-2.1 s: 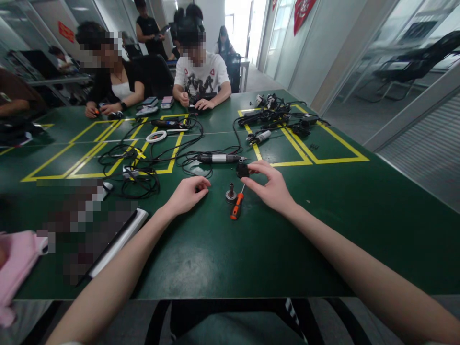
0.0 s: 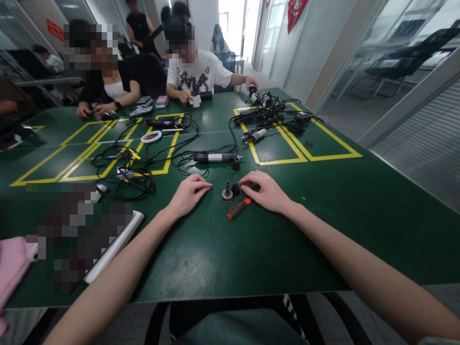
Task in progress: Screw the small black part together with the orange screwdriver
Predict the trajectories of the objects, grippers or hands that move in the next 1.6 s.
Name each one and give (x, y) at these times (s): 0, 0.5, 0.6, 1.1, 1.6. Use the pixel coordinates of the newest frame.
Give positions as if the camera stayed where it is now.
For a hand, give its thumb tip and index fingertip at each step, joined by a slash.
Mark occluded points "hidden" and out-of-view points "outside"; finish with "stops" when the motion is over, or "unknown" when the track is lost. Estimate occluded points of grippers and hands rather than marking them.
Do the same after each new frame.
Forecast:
right hand: (240, 187)/(238, 189) (236, 192)/(230, 187) (236, 192)/(231, 187) (239, 190)/(235, 185) (240, 184)/(233, 178)

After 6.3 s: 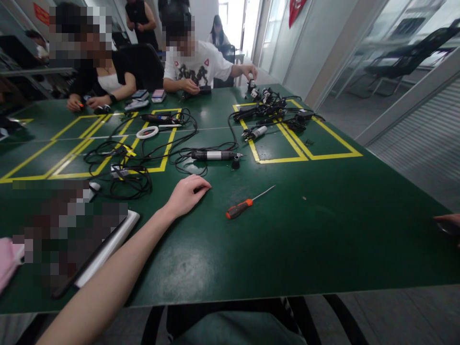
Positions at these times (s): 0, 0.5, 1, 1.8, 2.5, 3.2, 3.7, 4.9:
small black part: hidden hidden (384, 200) (217, 179) (215, 182) (213, 182) (212, 184) (211, 187)
left hand: (207, 187)/(210, 191) (207, 188)/(211, 192) (208, 186)/(212, 188) (217, 191)/(217, 192) (216, 187)/(215, 191) (216, 185)/(210, 191) (219, 187)/(224, 172) (206, 186)/(214, 171)

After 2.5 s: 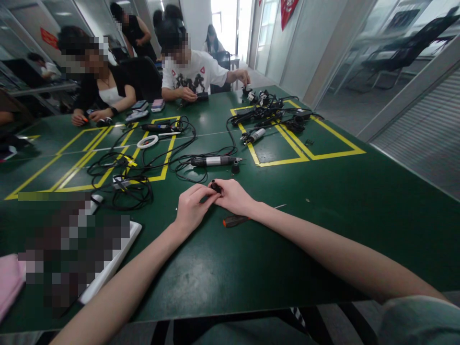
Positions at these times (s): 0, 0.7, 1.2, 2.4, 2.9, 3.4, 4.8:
left hand: (217, 193)/(216, 197) (217, 191)/(211, 197) (220, 192)/(224, 177) (208, 192)/(214, 176) (213, 202)/(216, 180) (200, 194)/(194, 198) (210, 193)/(209, 193)
right hand: (215, 198)/(208, 196) (212, 196)/(208, 194) (213, 199)/(211, 199) (204, 202)/(203, 193) (204, 199)/(204, 194) (200, 199)/(208, 195) (206, 192)/(213, 189)

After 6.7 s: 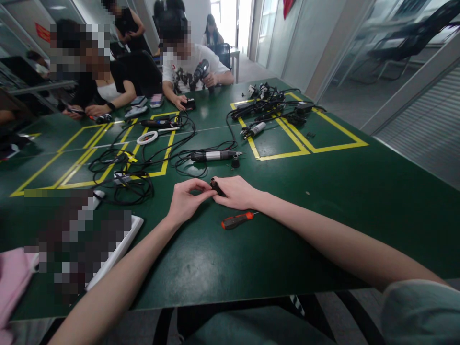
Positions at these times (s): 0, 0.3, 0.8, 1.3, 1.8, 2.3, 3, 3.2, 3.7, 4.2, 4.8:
orange and black screwdriver: (240, 219) (240, 219) (240, 219) (240, 219) (240, 219) (236, 217) (207, 150) (204, 153) (206, 152) (206, 151) (201, 155)
left hand: (217, 191)/(211, 191) (219, 190)/(210, 190) (218, 189)/(210, 192) (224, 190)/(207, 191) (222, 192)/(223, 179) (225, 193)/(224, 188) stops
right hand: (210, 196)/(212, 190) (210, 196)/(212, 189) (211, 196)/(212, 189) (210, 197)/(211, 189) (219, 196)/(216, 188) (234, 224)/(220, 217) (208, 151)/(191, 127) (206, 154)/(188, 133) (208, 153)/(187, 131) (208, 153)/(189, 129) (206, 157)/(182, 137)

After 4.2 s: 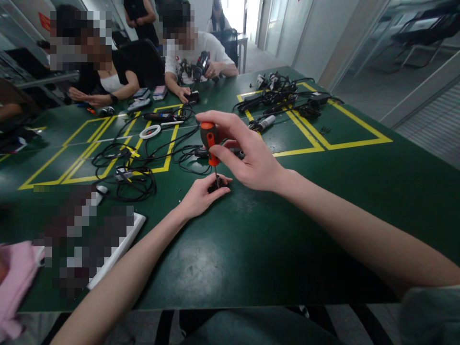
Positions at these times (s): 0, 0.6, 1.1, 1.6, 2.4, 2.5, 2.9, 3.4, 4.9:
orange and black screwdriver: (211, 148) (205, 152) (208, 150) (209, 156) (214, 151) (211, 151) (214, 154) (216, 155) (213, 166)
small black part: (217, 184) (217, 184) (216, 186) (217, 186) (218, 187) (218, 187) (218, 187) (218, 188) (222, 194)
left hand: (230, 190)/(229, 185) (231, 190)/(229, 185) (229, 188)/(226, 185) (230, 190)/(228, 187) (231, 196)/(227, 187) (231, 195)/(227, 186) (232, 196)/(227, 186) (232, 197)/(226, 186) (230, 205)/(234, 191)
right hand: (212, 149)/(192, 122) (210, 154)/(184, 131) (207, 151)/(176, 138) (202, 150)/(175, 142) (201, 152)/(194, 156) (196, 154)/(190, 154) (201, 149)/(195, 151) (209, 144)/(193, 146) (200, 144)/(204, 151)

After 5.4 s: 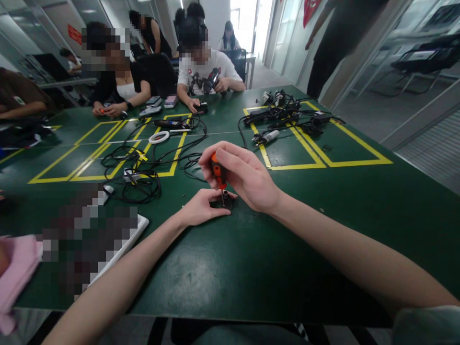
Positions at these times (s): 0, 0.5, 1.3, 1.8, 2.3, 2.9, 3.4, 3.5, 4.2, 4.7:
orange and black screwdriver: (219, 175) (220, 174) (225, 172) (225, 173) (227, 170) (230, 168) (227, 170) (227, 173) (230, 169) (227, 169)
left hand: (233, 215)/(234, 202) (235, 214)/(233, 201) (234, 213)/(234, 201) (233, 211)/(236, 201) (225, 209)/(234, 204) (227, 208)/(236, 202) (228, 214)/(234, 201) stops
right hand: (211, 152)/(202, 164) (211, 148)/(205, 155) (216, 141)/(215, 160) (216, 144)/(217, 160) (215, 144)/(220, 161) (220, 137)/(222, 157) (218, 142)/(220, 156) (217, 144)/(220, 162) (223, 137)/(218, 161) (219, 140)/(215, 165)

